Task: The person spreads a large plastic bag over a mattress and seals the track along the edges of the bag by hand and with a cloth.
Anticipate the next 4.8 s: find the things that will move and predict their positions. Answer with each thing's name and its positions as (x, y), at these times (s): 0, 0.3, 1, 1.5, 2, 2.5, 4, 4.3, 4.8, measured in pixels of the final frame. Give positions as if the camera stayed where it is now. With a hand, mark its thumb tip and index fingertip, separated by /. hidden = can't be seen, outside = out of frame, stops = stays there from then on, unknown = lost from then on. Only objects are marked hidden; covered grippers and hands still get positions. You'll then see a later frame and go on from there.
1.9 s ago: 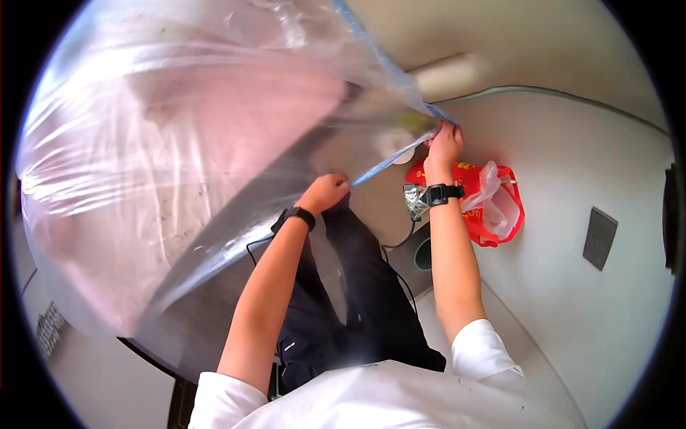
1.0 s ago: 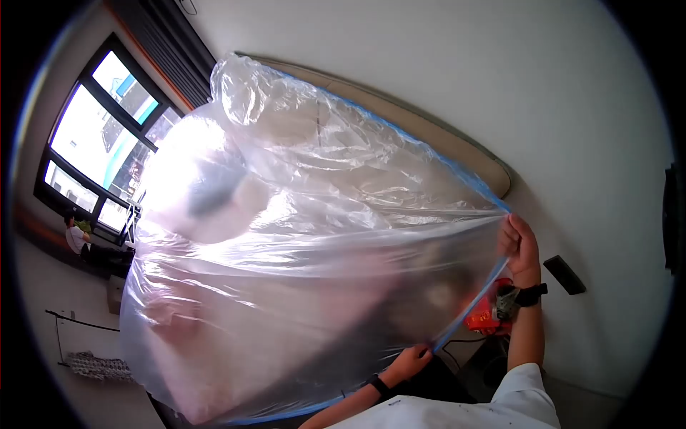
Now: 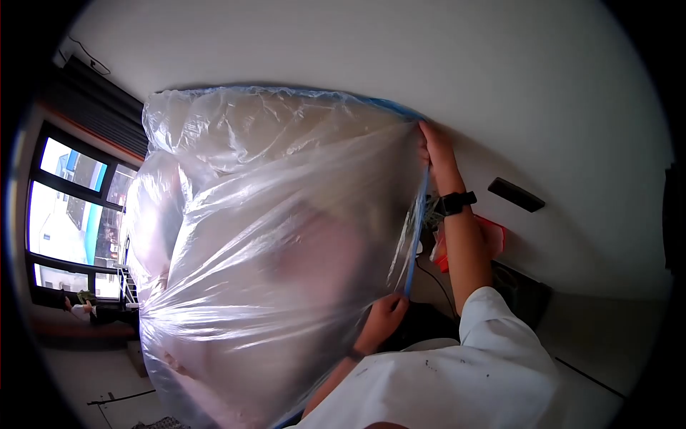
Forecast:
large clear plastic bag with blue zip edge: (263, 241) (265, 238) (290, 227) (315, 253) (317, 255) (304, 248) (252, 255) stops
purple cloth: hidden hidden (390, 273) (395, 266) (396, 253) (379, 259) (321, 292) (350, 282) (383, 273)
left hand: (405, 300)/(405, 302) (410, 299)/(409, 302) (387, 272)/(385, 268) (391, 256)/(393, 261) (393, 245)/(398, 252) (380, 253)/(377, 253) (319, 297)/(323, 286) (339, 289)/(340, 284) (384, 299)/(379, 280)
right hand: (423, 124)/(421, 134) (410, 148)/(411, 154) (398, 178)/(395, 171) (410, 193)/(410, 188) (436, 190)/(435, 184) (408, 225)/(411, 230) (328, 299)/(322, 292) (370, 280)/(360, 274) (398, 274)/(391, 265)

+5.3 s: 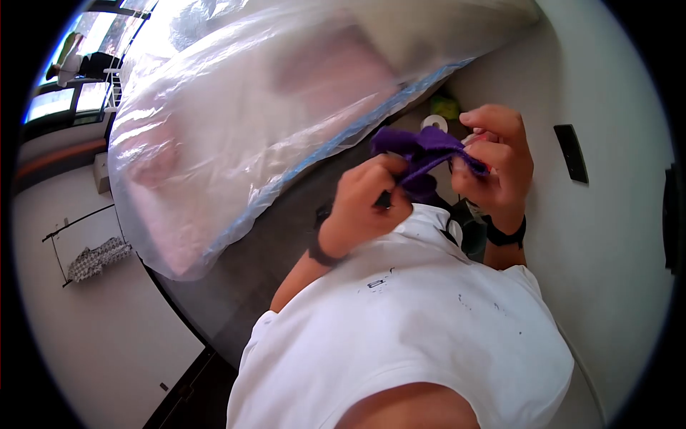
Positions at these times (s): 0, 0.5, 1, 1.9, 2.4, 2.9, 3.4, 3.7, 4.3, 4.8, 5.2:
purple cloth: (421, 156) (386, 59) (397, 119) (397, 119) (397, 119) (381, 100) (372, 190) (373, 196) (376, 44) (376, 86) (371, 80)
left hand: (403, 187)/(394, 186) (321, 57)/(323, 43) (392, 180)/(395, 170) (324, 244)/(327, 243) (332, 200)/(335, 198) (356, 212)/(357, 212) (362, 218)/(346, 216) (354, 219)/(341, 205) (390, 129)/(387, 119) (320, 226)/(323, 226) (314, 258)/(318, 256)
right hand: (454, 151)/(471, 140) (432, 38)/(437, 26) (454, 176)/(454, 165) (362, 141)/(365, 139) (369, 163)/(369, 160) (373, 148)/(370, 146) (346, 208)/(342, 206) (332, 207)/(329, 203) (356, 14)/outside (390, 88)/(386, 83) (341, 143)/(332, 138)

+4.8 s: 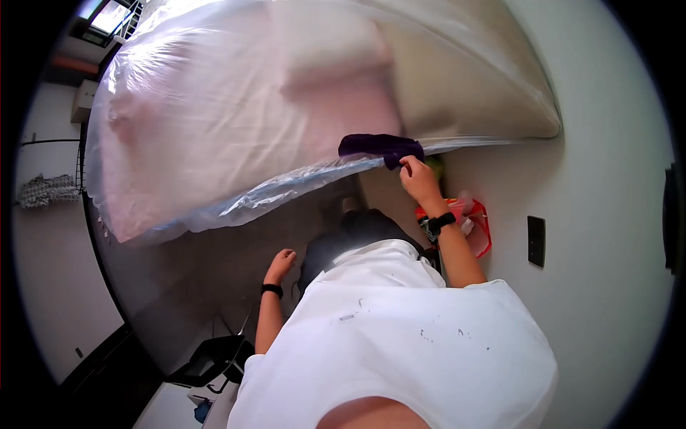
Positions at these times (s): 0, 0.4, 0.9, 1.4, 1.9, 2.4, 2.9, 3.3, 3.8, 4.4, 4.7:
large clear plastic bag with blue zip edge: (263, 97) (263, 97) (263, 97) (263, 97) (143, 157) (116, 189) (133, 213) (128, 212) (145, 203) stops
left hand: (294, 253)/(296, 253) (281, 280)/(284, 278) (240, 304)/(245, 303) (182, 277)/(187, 274) (162, 312)/(167, 312) (151, 308)/(151, 305) (158, 250)/(160, 248) (151, 241)/(152, 240) (154, 228)/(157, 223) (161, 241)/(164, 235) (159, 234)/(161, 234)
right hand: (405, 167)/(403, 161) (344, 193)/(337, 186) (315, 202)/(316, 184) (250, 220)/(248, 213) (181, 224)/(182, 219) (147, 266)/(148, 266) (171, 241)/(171, 239) (164, 231)/(164, 232) (173, 239)/(174, 236) (163, 236)/(163, 237) (162, 245)/(162, 249)

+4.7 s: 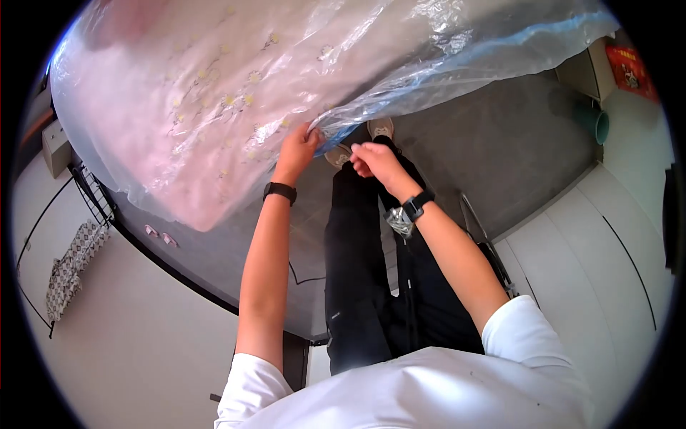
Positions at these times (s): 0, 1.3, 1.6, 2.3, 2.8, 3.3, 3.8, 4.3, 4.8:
large clear plastic bag with blue zip edge: (263, 59) (266, 58) (270, 59) (272, 64) (291, 60) (291, 58) (276, 69) (284, 73) (295, 75)
left hand: (317, 132)/(316, 132) (319, 145)/(315, 145) (328, 145)/(322, 145) (325, 142)/(317, 144) (340, 163)/(333, 158) (299, 144)/(291, 133) (300, 125)/(300, 124) (336, 165)/(328, 145) (338, 165)/(334, 146)
right hand: (355, 146)/(353, 157) (341, 143)/(342, 148) (362, 144)/(357, 146) (337, 132)/(336, 131) (352, 143)/(350, 144) (355, 143)/(355, 144) (350, 132)/(350, 134) (348, 131)/(346, 135) (346, 149)/(343, 145)

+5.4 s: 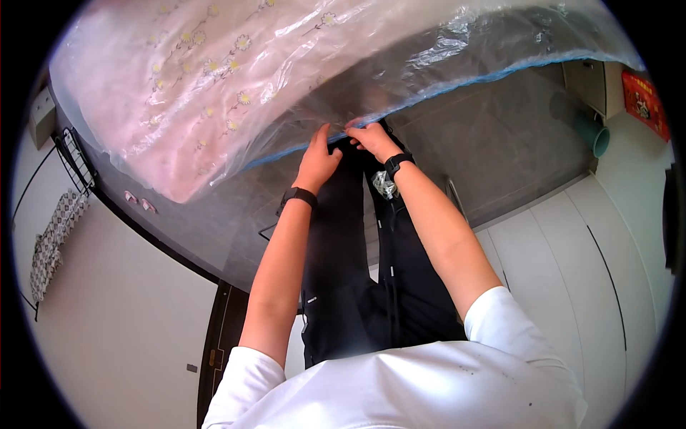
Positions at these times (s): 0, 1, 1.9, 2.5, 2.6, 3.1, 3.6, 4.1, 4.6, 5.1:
left hand: (337, 149)/(326, 123) (318, 131)/(321, 126) (332, 136)/(333, 119) (334, 143)/(334, 127) (337, 145)/(337, 130) (334, 148)/(337, 130) (333, 153)/(337, 133) (328, 148)/(334, 144) (331, 149)/(331, 129) (321, 149)/(323, 128)
right hand: (347, 131)/(346, 129) (347, 138)/(345, 140) (348, 141)/(347, 143) (347, 139)/(346, 142) (347, 139)/(347, 143) (346, 141)/(349, 148) (346, 141)/(348, 151) (342, 141)/(351, 157) (343, 141)/(345, 150) (336, 143)/(341, 156)

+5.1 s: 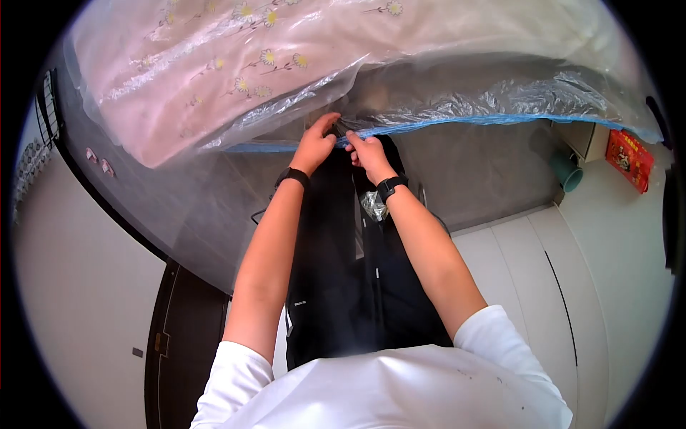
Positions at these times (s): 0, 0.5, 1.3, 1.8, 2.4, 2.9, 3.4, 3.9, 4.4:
large clear plastic bag with blue zip edge: (327, 38) (310, 47) (301, 70) (287, 84) (271, 76) (282, 68) (242, 49) (188, 63) (168, 50)
left hand: (331, 136)/(337, 114) (318, 140)/(323, 119) (288, 135)/(287, 128) (291, 129)/(293, 120) unknown
right hand: (348, 133)/(349, 148) (333, 144)/(334, 157) (344, 106)/(344, 112) (351, 80)/(352, 77) (355, 90)/(356, 87) (356, 94)/(357, 91) (302, 95)/(301, 95) (244, 109)/(252, 110) (231, 132)/(225, 129)

